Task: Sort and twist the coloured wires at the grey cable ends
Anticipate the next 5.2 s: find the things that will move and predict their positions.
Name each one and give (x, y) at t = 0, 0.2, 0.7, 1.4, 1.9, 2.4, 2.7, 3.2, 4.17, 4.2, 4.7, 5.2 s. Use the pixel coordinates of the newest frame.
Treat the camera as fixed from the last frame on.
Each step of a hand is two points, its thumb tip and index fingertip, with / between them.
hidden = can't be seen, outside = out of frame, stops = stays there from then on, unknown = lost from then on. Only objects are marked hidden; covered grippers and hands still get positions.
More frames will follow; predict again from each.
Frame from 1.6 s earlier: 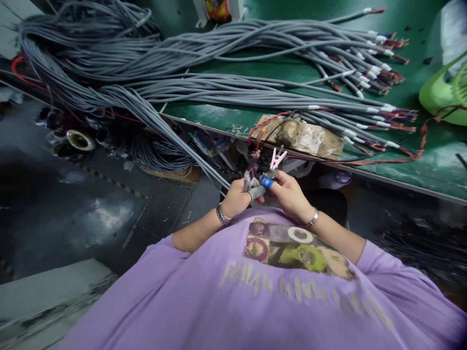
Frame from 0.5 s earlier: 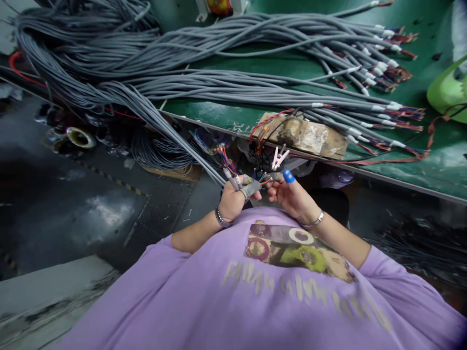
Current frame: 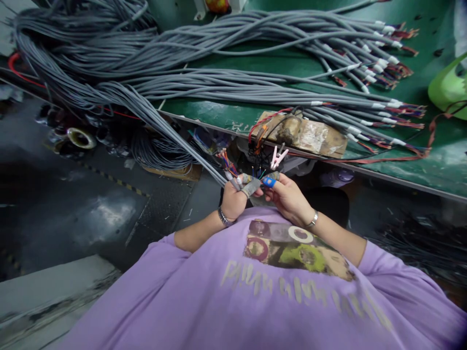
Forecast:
left hand: (260, 180)/(259, 189) (259, 179)/(257, 185) (259, 180)/(257, 187) (260, 182)/(256, 189) (270, 186)/(261, 194) (276, 180)/(264, 187) (277, 181)/(266, 189) (270, 180)/(262, 190) (266, 179)/(260, 189) (265, 179)/(260, 188) (272, 173)/(265, 184) (275, 176)/(265, 186)
right hand: (263, 179)/(268, 183) (262, 180)/(266, 183) (262, 180)/(266, 180) (284, 167)/(286, 170) (287, 150)/(276, 162) (287, 137)/(277, 152) (293, 139)/(275, 153) (286, 145)/(277, 158) (287, 142)/(273, 157) (284, 143)/(273, 157) (285, 140)/(274, 155) (284, 141)/(274, 151)

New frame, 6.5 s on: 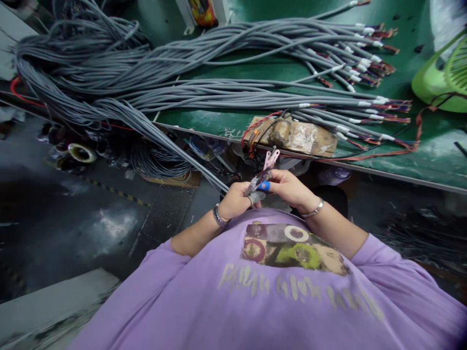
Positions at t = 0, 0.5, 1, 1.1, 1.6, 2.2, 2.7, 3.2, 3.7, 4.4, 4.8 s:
left hand: (268, 197)/(261, 202) (267, 180)/(261, 193) (267, 175)/(262, 191) (269, 176)/(263, 191) (268, 179)/(261, 194) (267, 180)/(261, 192) (278, 182)/(266, 193) (266, 185)/(259, 197) (268, 177)/(262, 188) (265, 186)/(258, 196) (268, 196)/(261, 199)
right hand: (259, 184)/(261, 186) (281, 144)/(267, 160) (278, 142)/(268, 159) (278, 142)/(268, 158) (284, 141)/(268, 159) (279, 143)/(267, 160) (279, 141)/(262, 158) (284, 142)/(264, 160) (278, 142)/(266, 157) (275, 166)/(263, 177) (257, 185)/(260, 185)

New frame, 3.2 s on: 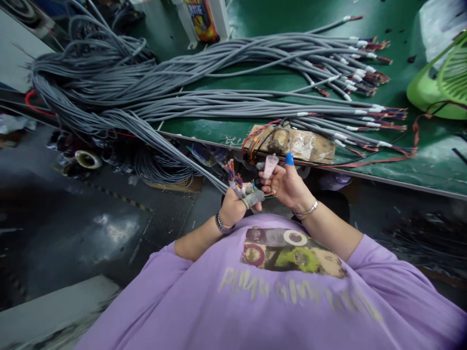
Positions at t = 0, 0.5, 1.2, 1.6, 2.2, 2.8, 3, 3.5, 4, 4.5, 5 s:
left hand: (266, 192)/(259, 203) (267, 184)/(262, 194) (264, 193)/(258, 203) (268, 202)/(262, 205) (268, 200)/(260, 204) (251, 185)/(251, 194) (256, 187)/(255, 199) (254, 187)/(253, 197) (262, 188)/(257, 197) (271, 185)/(261, 196) (269, 191)/(260, 202)
right hand: (283, 150)/(264, 167) (277, 149)/(265, 164) (274, 173)/(263, 184) (257, 192)/(260, 192) (255, 189)/(261, 189) (252, 184)/(253, 187) (250, 181)/(253, 188) (251, 181)/(254, 186) (279, 155)/(265, 171) (277, 150)/(268, 164) (283, 147)/(265, 166)

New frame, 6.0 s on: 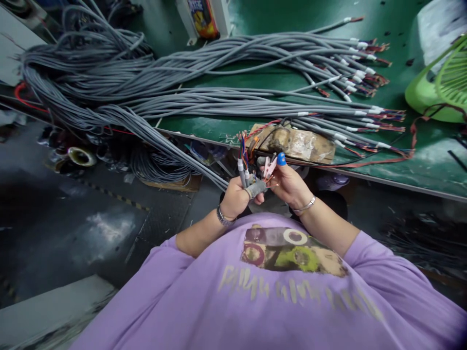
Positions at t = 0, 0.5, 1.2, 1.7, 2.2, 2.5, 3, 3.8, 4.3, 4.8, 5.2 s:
left hand: (269, 182)/(262, 194) (268, 185)/(260, 197) (270, 184)/(261, 192) (270, 186)/(262, 193) (263, 187)/(258, 195) (267, 188)/(260, 193) (265, 192)/(259, 201) (262, 188)/(258, 197) (267, 180)/(262, 190) (271, 186)/(263, 194) (263, 188)/(258, 197)
right hand: (280, 149)/(265, 164) (284, 146)/(267, 165) (279, 149)/(265, 165) (277, 147)/(266, 162) (286, 151)/(266, 168) (269, 177)/(265, 180) (263, 183)/(265, 183) (265, 176)/(267, 182) (281, 154)/(268, 171) (285, 150)/(265, 165) (283, 154)/(268, 172)

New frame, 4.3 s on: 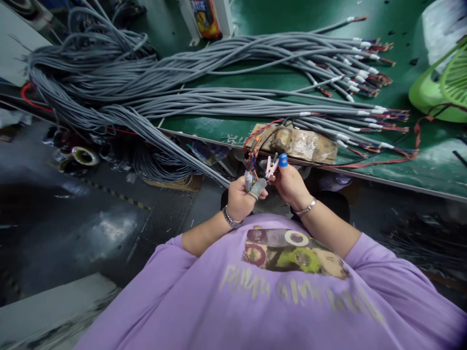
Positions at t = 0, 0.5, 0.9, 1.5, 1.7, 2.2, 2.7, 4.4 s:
left hand: (269, 181)/(263, 190) (272, 186)/(264, 194) (264, 188)/(259, 197) (272, 183)/(265, 192) (272, 184)/(266, 191) (270, 191)/(262, 196) (266, 198)/(260, 203) (272, 185)/(266, 194)
right hand: (282, 154)/(269, 171) (287, 151)/(266, 166) (284, 155)/(270, 172) (284, 151)/(270, 169) (283, 147)/(265, 163) (282, 164)/(266, 178) (262, 189)/(261, 189) unknown

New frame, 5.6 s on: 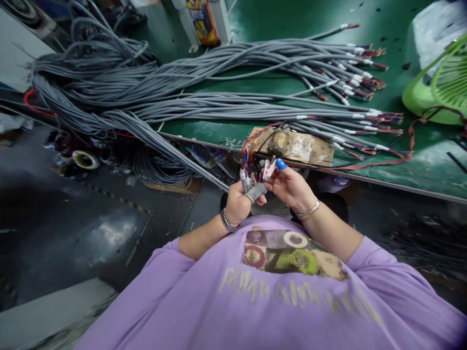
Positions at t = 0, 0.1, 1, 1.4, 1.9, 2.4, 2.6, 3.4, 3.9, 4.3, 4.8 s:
bunch of grey cables with coloured wire ends: (204, 173) (204, 173) (203, 174) (203, 173) (203, 173) (204, 174) (204, 174) (203, 173) (207, 172) (204, 173) (195, 176)
left hand: (268, 184)/(264, 194) (269, 184)/(265, 195) (267, 187)/(262, 199) (264, 186)/(262, 196) (265, 186)/(262, 193) (267, 189)/(264, 193) (266, 190)/(263, 194) (261, 189)/(261, 197) (269, 189)/(265, 198) (261, 189)/(258, 197) (247, 190)/(248, 199)
right hand: (275, 156)/(267, 166) (275, 156)/(267, 167) (283, 154)/(267, 167) (273, 158)/(267, 169) (273, 159)/(267, 164) (274, 159)/(267, 164) (276, 159)/(267, 165) (268, 173)/(269, 179) (277, 151)/(266, 165) (287, 155)/(272, 172) (275, 165)/(269, 175)

